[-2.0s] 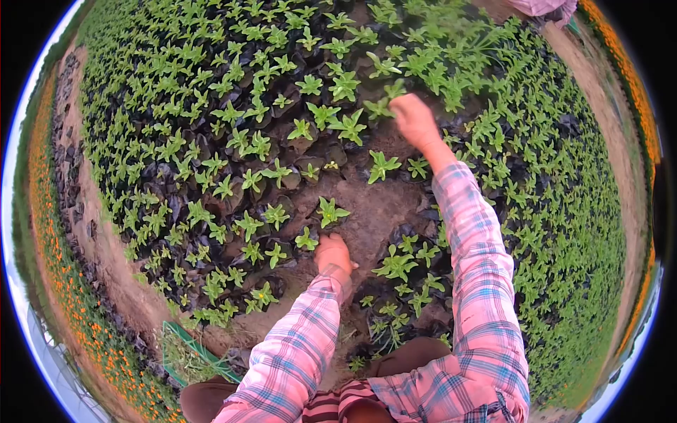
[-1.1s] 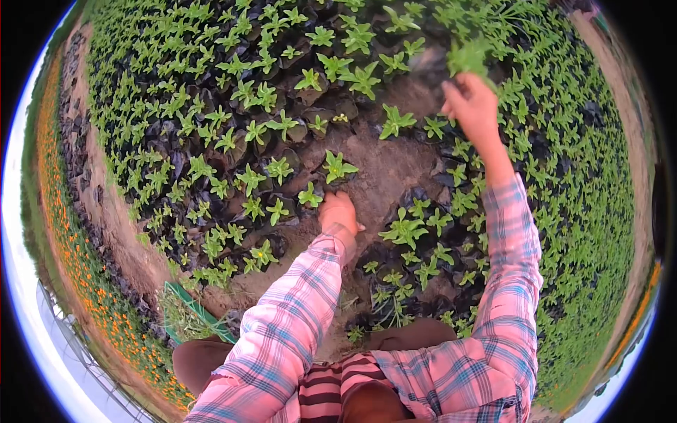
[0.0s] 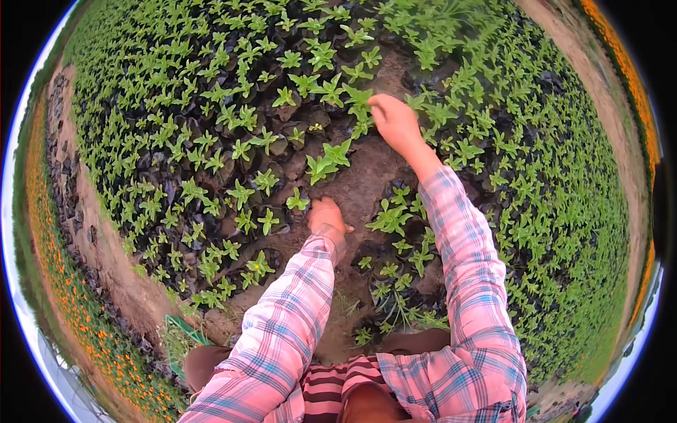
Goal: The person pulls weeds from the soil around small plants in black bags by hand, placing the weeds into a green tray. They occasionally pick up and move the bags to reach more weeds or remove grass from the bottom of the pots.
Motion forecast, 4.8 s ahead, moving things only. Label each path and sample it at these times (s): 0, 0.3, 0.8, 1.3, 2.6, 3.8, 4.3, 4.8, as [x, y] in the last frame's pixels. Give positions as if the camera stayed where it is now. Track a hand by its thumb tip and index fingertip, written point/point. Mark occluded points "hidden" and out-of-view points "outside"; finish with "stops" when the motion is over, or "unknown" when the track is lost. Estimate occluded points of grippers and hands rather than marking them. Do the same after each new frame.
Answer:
leafy seedling in black bag: hidden [422, 113] [422, 113] [447, 94] [418, 17] hidden hidden hidden
right hand: [374, 109]/[373, 104] [365, 143]/[374, 127] [394, 125]/[399, 126] [410, 121]/[410, 118] [404, 59]/[403, 56] [440, 79]/[439, 76] [437, 91]/[436, 88] [428, 69]/[424, 63]

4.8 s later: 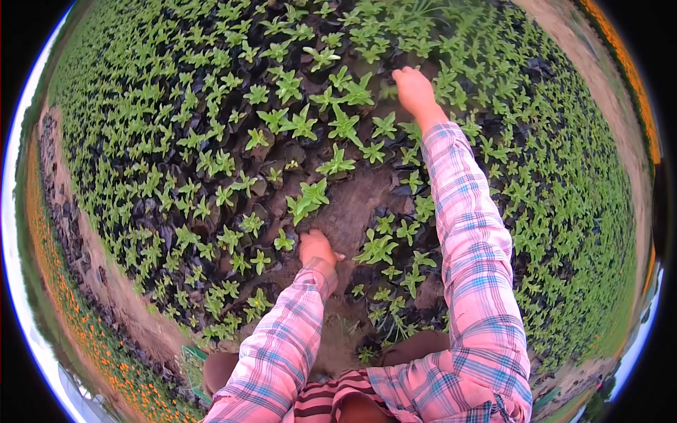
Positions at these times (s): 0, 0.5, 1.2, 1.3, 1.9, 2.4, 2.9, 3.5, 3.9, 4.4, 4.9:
tiny seedling in black bag: hidden hidden hidden hidden hidden hidden hidden [356, 290] [279, 329] [254, 353] [225, 350]
small seedling in black bag: hidden hidden hidden hidden hidden hidden hidden hidden [299, 329] [271, 355] [235, 345]
left hand: [341, 257]/[313, 236] [341, 255]/[314, 237] [299, 342]/[293, 343] [283, 351]/[276, 350] [266, 344]/[259, 343] [272, 344]/[259, 338] [269, 345]/[258, 340] [282, 365]/[279, 364] [245, 342]/[238, 342] [238, 332]/[239, 333] [319, 374]/[319, 375]
right hand: [403, 80]/[398, 75] [386, 150]/[389, 138] [387, 141]/[388, 136] [388, 143]/[392, 139] [294, 277]/[298, 273] [341, 313]/[348, 308] [342, 320]/[349, 316] [364, 291]/[363, 284] [293, 335]/[295, 333] [266, 358]/[264, 356] [238, 357]/[234, 356]

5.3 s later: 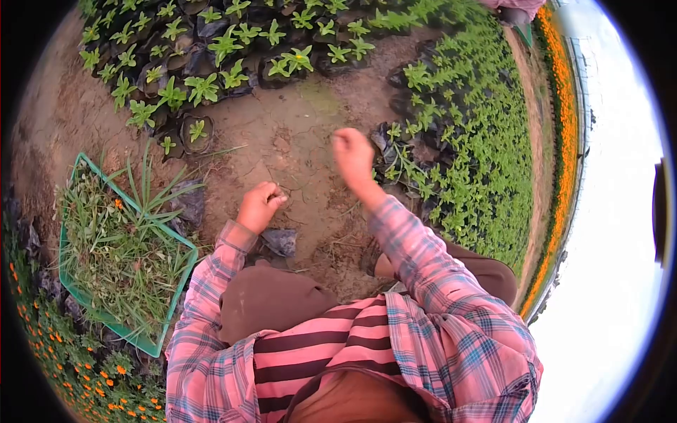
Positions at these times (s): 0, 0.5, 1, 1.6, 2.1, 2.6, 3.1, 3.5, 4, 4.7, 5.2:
small seedling in black bag: [383, 140] [357, 134] [239, 124] stops
small seedling in black bag: hidden hidden [395, 175] [395, 175] [395, 175] [395, 175] [395, 175] [395, 175] [382, 175] [271, 104] [270, 102]
small seedling in black bag: [366, 180] [366, 180] [366, 180] [366, 180] [366, 180] [366, 180] [366, 180] [366, 180] [366, 180] [366, 180] [326, 161]
bunch of grass weeds: [404, 164] [404, 164] [404, 164] [395, 168] [387, 171] [373, 160] [322, 115] hidden hidden hidden hidden
left hand: [284, 200]/[277, 198] [281, 188]/[269, 193] [278, 185]/[266, 190] [282, 188]/[270, 192] [282, 188]/[271, 193] [281, 191]/[270, 195] [293, 194]/[284, 194] [277, 192]/[269, 194] [254, 172]/[248, 178] [256, 177]/[248, 181] [258, 167]/[250, 175]
right hand: [338, 139]/[340, 134] [354, 132]/[357, 139] [273, 134]/[274, 125] [394, 139]/[395, 139] [377, 157]/[377, 156] [366, 151]/[377, 149] [320, 129]/[315, 123] [341, 148]/[344, 152] [380, 187]/[377, 182] [283, 132]/[280, 124] [324, 168]/[334, 149]

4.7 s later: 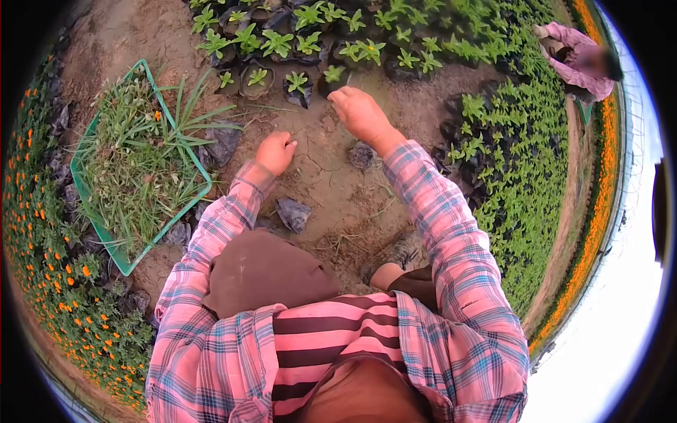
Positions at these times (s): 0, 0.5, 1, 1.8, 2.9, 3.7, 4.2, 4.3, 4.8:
small seedling in black bag: [361, 157] [364, 155] [378, 75] [358, 93] stops
leafy seedling in black bag: hidden hidden hidden [475, 107] [475, 107] [478, 107] [469, 102] [474, 90] [457, 76]
small seedling in black bag: hidden hidden hidden hidden hidden hidden [482, 92] [487, 83] [467, 75]
left hand: [295, 143]/[286, 144] [300, 134]/[289, 139] [306, 94]/[312, 106] [323, 95]/[329, 107] [320, 132]/[309, 126] [280, 174]/[288, 154] [349, 156]/[330, 121] stops
right hand: [335, 107]/[335, 100] [360, 160]/[376, 147] [376, 92]/[388, 80] [409, 113]/[413, 108] [425, 108]/[425, 105] [476, 117]/[481, 112] [477, 99]/[479, 98] [480, 87]/[482, 87] [484, 124]/[483, 127]

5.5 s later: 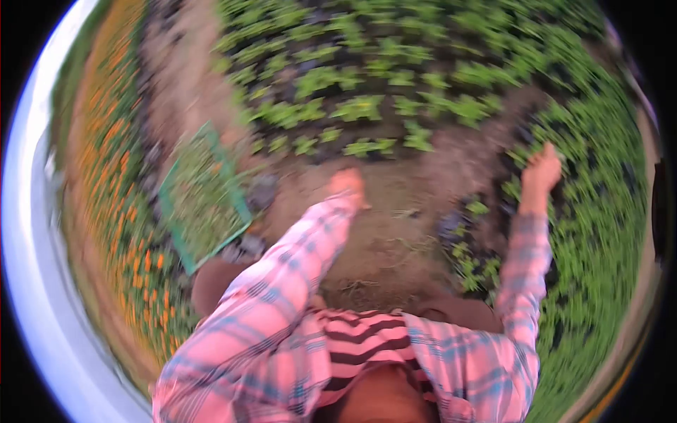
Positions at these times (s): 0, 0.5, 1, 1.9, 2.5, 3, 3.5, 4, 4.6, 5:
small seedling in black bag: hidden hidden [518, 155] [443, 148] stops
leafy seedling in black bag: hidden hidden [535, 154] [475, 142] stops
small seedling in black bag: hidden hidden hidden [533, 135] [500, 140] stops
small seedling in black bag: hidden hidden hidden hidden hidden [534, 119] [511, 106] stops
tiny seedling in black bag: hidden hidden hidden hidden hidden [542, 119] [528, 107] stops
leafy seedling in black bag: hidden hidden hidden hidden hidden [556, 113] [556, 113] [557, 108] [537, 91] [534, 89]
left hand: [367, 206]/[351, 187] [363, 206]/[350, 179] [365, 207]/[348, 176] [365, 207]/[347, 176] [364, 208]/[346, 175] [364, 209]/[345, 175] stops
right hand: [546, 145]/[541, 143] [500, 161]/[500, 159] [523, 163]/[529, 162] [533, 148]/[541, 142] [508, 155]/[511, 154] [536, 130]/[540, 128] [531, 120]/[531, 113] [554, 119]/[558, 118] [551, 107]/[551, 100] [558, 128]/[561, 123]

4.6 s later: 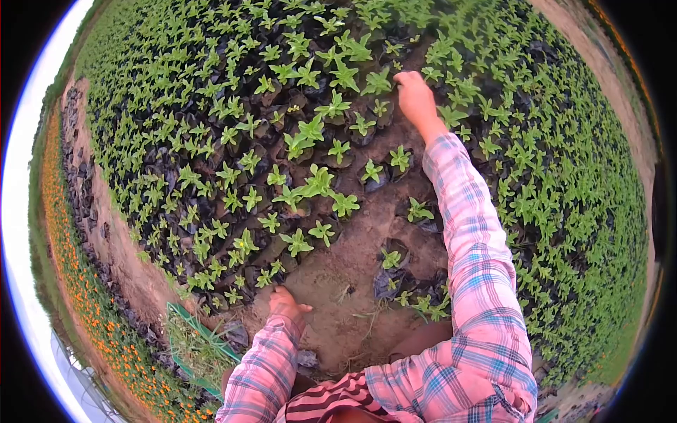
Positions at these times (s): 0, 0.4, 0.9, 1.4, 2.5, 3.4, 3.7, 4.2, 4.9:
pair of seedlings in black bags: hidden [426, 80] [416, 106] [410, 123] stops
leafy seedling in black bag: hidden [442, 55] [442, 55] [440, 57] [438, 60] [424, 88] stops
leafy seedling in black bag: hidden hidden hidden hidden hidden [446, 46] [441, 47] [415, 51] [415, 51]
right hand: [404, 85]/[399, 79] [432, 93]/[431, 85] [435, 120]/[428, 116] [440, 68]/[440, 66] [444, 76]/[442, 71] [449, 52]/[457, 46] [449, 54]/[451, 52] [426, 51]/[432, 51] [456, 123]/[458, 110]

